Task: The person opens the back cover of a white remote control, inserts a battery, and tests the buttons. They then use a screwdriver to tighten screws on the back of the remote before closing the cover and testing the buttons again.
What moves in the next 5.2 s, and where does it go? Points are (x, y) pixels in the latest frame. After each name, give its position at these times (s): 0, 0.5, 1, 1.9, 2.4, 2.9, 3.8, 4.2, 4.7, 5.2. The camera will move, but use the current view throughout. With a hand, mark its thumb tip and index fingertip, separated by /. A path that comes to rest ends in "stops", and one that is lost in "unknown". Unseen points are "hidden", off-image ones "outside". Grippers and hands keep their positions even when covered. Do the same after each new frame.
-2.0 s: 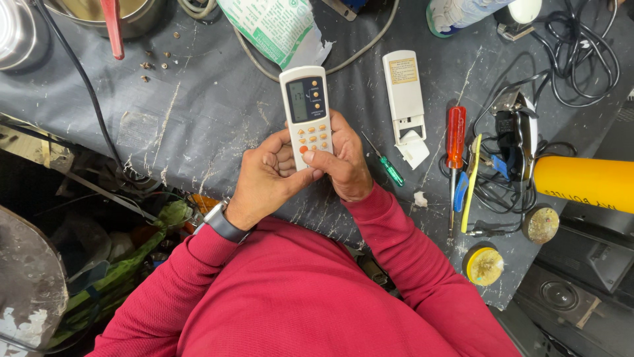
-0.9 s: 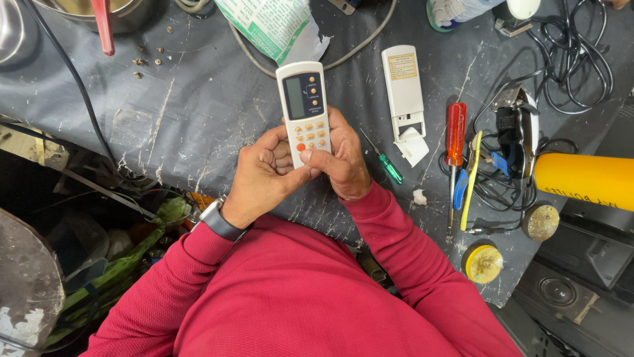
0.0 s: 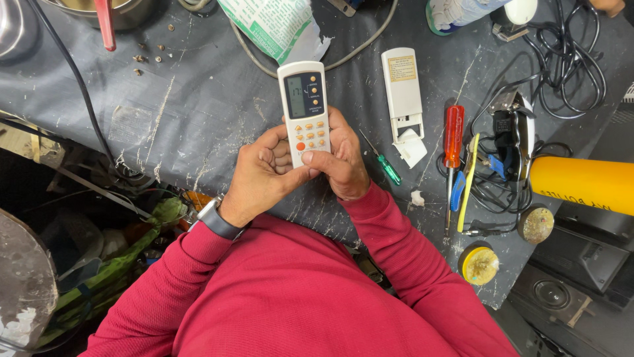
right hand: (310, 155)/(304, 111) (304, 149)/(303, 110) (310, 150)/(304, 109) (304, 146)/(303, 111) (304, 148)/(303, 113) (304, 148)/(303, 114) (303, 146)/(299, 114) (302, 147)/(300, 113) (306, 151)/(299, 113) (317, 139)/(302, 112)

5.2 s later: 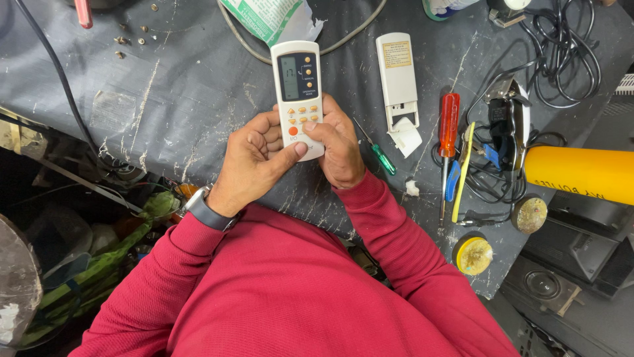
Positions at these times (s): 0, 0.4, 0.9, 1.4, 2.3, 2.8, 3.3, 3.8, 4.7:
white remote control: (299, 100) (296, 101) (287, 111) (292, 107) (298, 104) stops
left hand: (301, 145)/(299, 117) (291, 131)/(295, 119) (282, 134)/(297, 121) (289, 138)/(299, 120) (296, 136)/(306, 115) (291, 140)/(304, 115) (291, 132)/(302, 110) (288, 141)/(302, 115) (291, 136)/(302, 112)
right hand: (311, 125)/(295, 96) (314, 117)/(298, 92) (305, 128)/(286, 107) (311, 120)/(292, 100) (318, 117)/(299, 96) (322, 118)/(301, 96) (316, 121)/(297, 96) stops

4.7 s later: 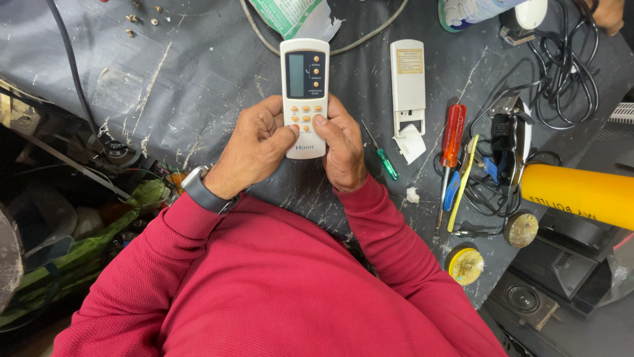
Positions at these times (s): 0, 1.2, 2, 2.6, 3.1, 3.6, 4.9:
left hand: (296, 128)/(309, 105) (296, 128)/(309, 103) (297, 129)/(309, 104) (297, 130)/(311, 108) (298, 128)/(310, 107) (288, 140)/(309, 111) (298, 127)/(309, 107)

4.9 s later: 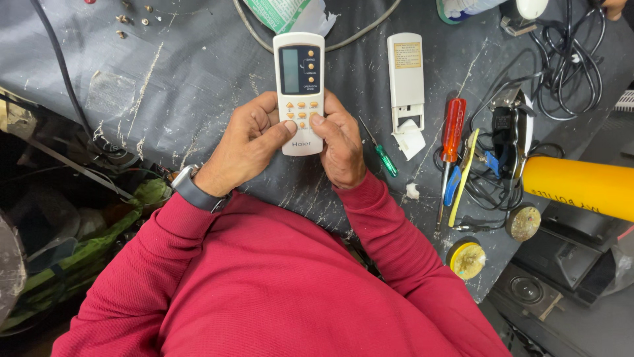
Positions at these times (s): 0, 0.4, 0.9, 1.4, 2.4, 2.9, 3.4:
white remote control: (300, 94) (298, 86) (279, 105) (290, 98) (288, 103) (294, 103) (300, 107)
left hand: (293, 125)/(304, 103) (290, 113)/(300, 87) (233, 74)/(322, 105) (246, 81)/(326, 103) (249, 115)/(311, 90) (268, 126)/(313, 89) (280, 130)/(323, 93)
right hand: (317, 118)/(302, 87) (297, 132)/(305, 79) (322, 162)/(331, 149) (302, 155)/(308, 147) (304, 152)/(331, 134) (307, 147)/(333, 129) (328, 126)/(341, 120)

